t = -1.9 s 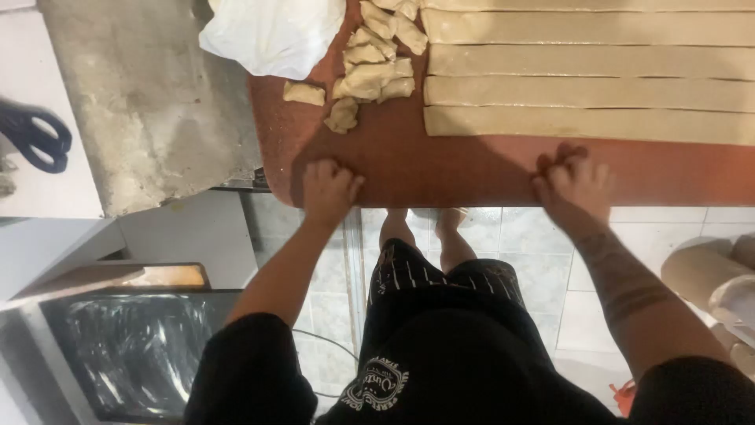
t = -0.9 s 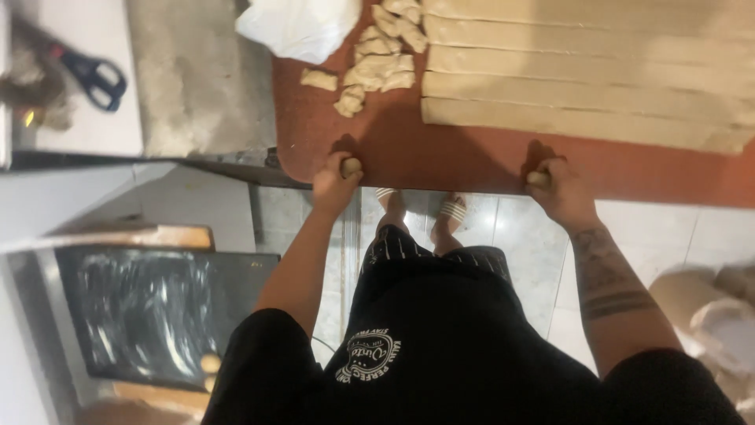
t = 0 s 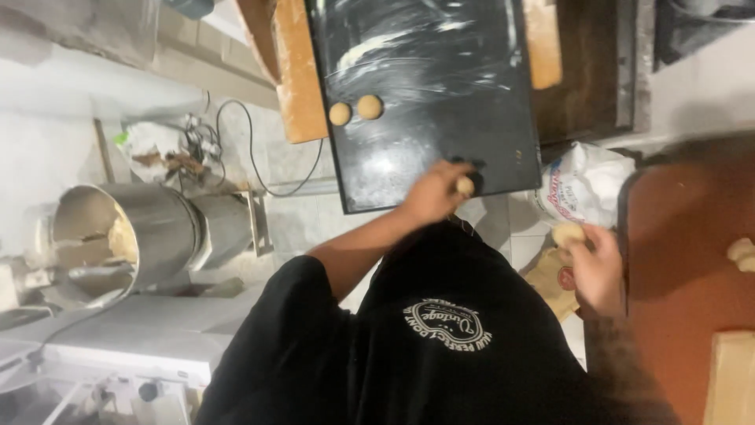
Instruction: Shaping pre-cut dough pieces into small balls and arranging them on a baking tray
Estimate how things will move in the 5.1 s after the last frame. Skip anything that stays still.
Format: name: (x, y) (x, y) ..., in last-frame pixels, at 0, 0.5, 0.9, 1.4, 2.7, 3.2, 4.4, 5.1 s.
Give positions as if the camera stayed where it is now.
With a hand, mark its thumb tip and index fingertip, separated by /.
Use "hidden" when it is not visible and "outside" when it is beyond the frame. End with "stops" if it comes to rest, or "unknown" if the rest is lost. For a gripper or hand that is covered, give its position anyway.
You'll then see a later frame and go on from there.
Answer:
round dough ball: (465, 185) (404, 97) (401, 97) (396, 92) (398, 99) (397, 98) (414, 101) (414, 101)
round dough ball: (569, 235) (422, 91) (414, 86) (417, 84) (429, 92) (424, 90) (444, 93) (444, 93)
cut dough piece: (741, 251) hidden hidden hidden hidden hidden (743, 247) (693, 290)
left hand: (464, 197)/(473, 169) (404, 101)/(400, 84) (397, 109)/(393, 77) (391, 102)/(381, 75) (346, 86)/(350, 66) (391, 105)/(393, 80) (519, 204)/(533, 194) (695, 308)/(717, 283)
right hand: (568, 240)/(579, 228) (427, 92)/(428, 77) (413, 97)/(411, 73) (420, 97)/(415, 70) (424, 106)/(435, 82) (424, 105)/(419, 72) (732, 265)/outside (727, 301)/(700, 290)

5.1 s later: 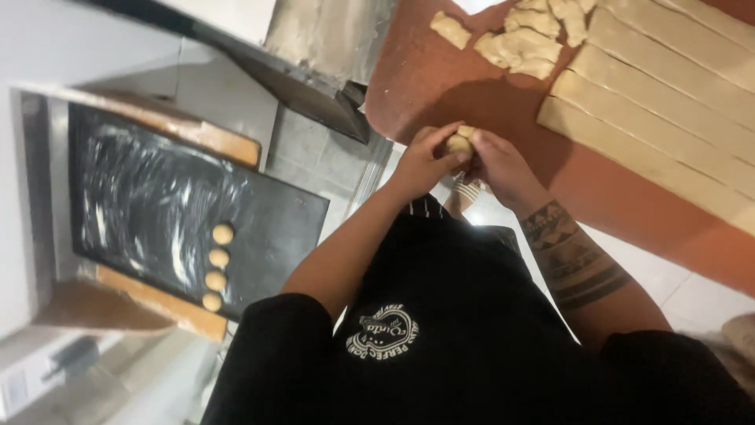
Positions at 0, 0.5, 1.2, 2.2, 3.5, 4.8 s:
cut dough piece: (460, 143) (393, 140) (386, 121) (436, 139) (531, 156) hidden
cut dough piece: hidden (529, 31) (529, 21) (520, 151) (616, 185) (616, 185)
left hand: (466, 159)/(458, 126) (395, 149)/(395, 118) (387, 127)/(395, 113) (445, 129)/(450, 122) (539, 153)/(538, 139) outside
right hand: (475, 129)/(464, 137) (506, 67)/(522, 29) (525, 18)/(535, 5) (506, 151)/(523, 138) (660, 222)/(672, 206) (747, 252)/(736, 235)

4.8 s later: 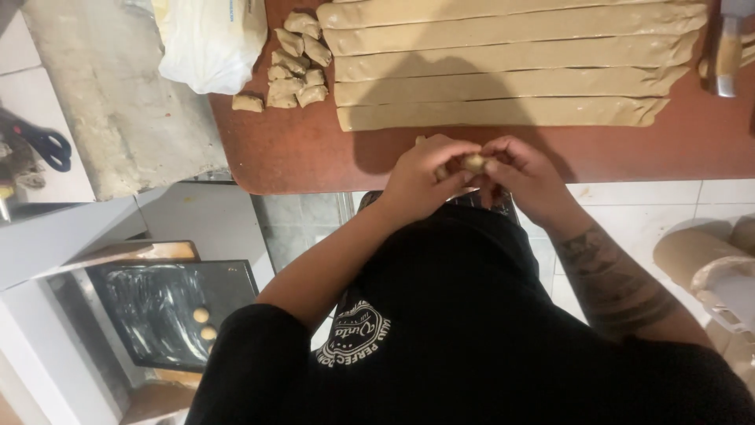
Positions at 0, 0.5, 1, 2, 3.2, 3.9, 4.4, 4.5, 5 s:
cut dough piece: hidden (434, 187) (419, 160) (318, 172) hidden hidden hidden hidden hidden
cut dough piece: (421, 141) (468, 166) (473, 161) (427, 158) hidden hidden hidden hidden hidden
left hand: (473, 173)/(477, 146) (436, 155)/(448, 129) (416, 156)/(426, 129) (322, 174)/(323, 161) (402, 44)/(389, 3) (406, 82)/(400, 54) (358, 147)/(348, 138) (335, 164)/(326, 157) (326, 172)/(316, 168)
right hand: (486, 164)/(481, 151) (472, 148)/(466, 179) (471, 160)/(461, 158) (397, 159)/(406, 145) (459, 29)/outside (481, 68)/(478, 49) (442, 148)/(454, 142) (431, 166)/(439, 163) (423, 169)/(433, 172)

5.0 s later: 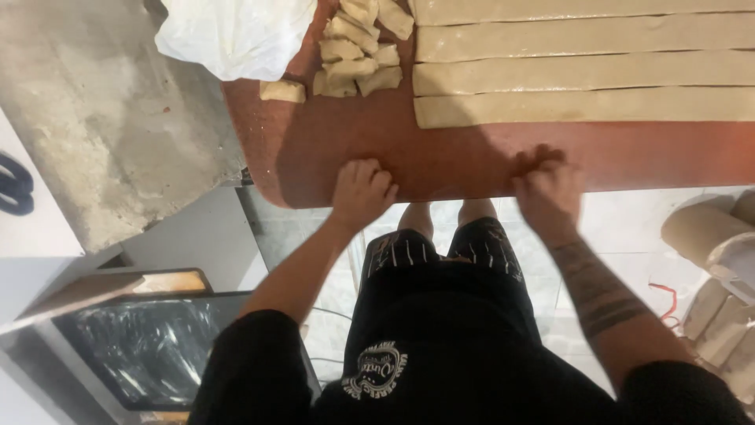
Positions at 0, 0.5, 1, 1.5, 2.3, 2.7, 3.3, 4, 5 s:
left hand: (398, 183)/(385, 179) (411, 153)/(399, 150) (419, 151)/(406, 150) (400, 176)/(390, 174) (374, 169)/(367, 161) (376, 159)/(364, 152) (389, 177)/(378, 171) (395, 163)/(382, 165) (374, 128)/(357, 130)
right hand: (516, 175)/(530, 179) (531, 159)/(551, 155) (497, 153)/(518, 148) (508, 175)/(524, 172) (522, 159)/(533, 154) (522, 162)/(539, 161) (498, 173)/(514, 161) (499, 166)/(522, 165) (522, 156)/(551, 137)

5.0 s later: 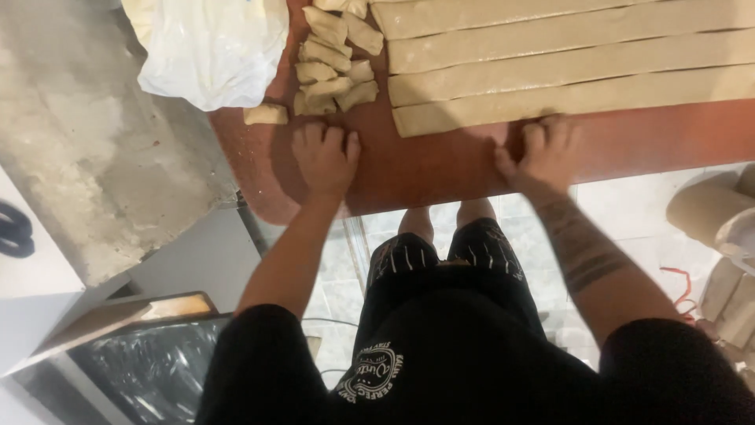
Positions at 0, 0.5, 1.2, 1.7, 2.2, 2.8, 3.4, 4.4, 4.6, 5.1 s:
left hand: (356, 140)/(340, 143) (355, 181)/(345, 179) (343, 187)/(333, 184) (332, 160)/(316, 156) (335, 167)/(323, 180) (331, 169)/(318, 174) (336, 169)/(326, 166) stops
right hand: (504, 152)/(529, 131) (522, 178)/(545, 164) (538, 174)/(556, 154) (537, 149)/(570, 141) (535, 155)/(555, 149) (538, 151)/(549, 139) (536, 138)/(554, 133) (597, 11)/(605, 18) outside outside

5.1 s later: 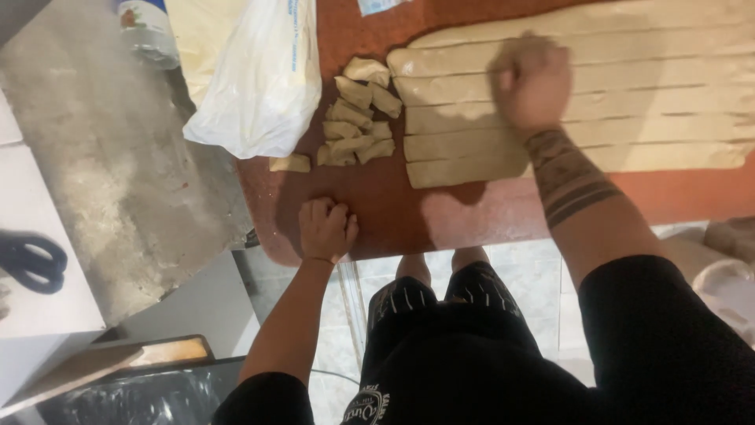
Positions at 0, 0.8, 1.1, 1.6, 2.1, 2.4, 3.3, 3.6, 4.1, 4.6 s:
right hand: (504, 71)/(515, 60) (570, 188)/(587, 187) (580, 195)/(596, 195) (552, 194)/(565, 190) (549, 204)/(563, 197) (554, 204)/(573, 202) (557, 187)/(575, 192) (537, 204)/(550, 201) (554, 190)/(568, 188) (548, 204)/(560, 202)

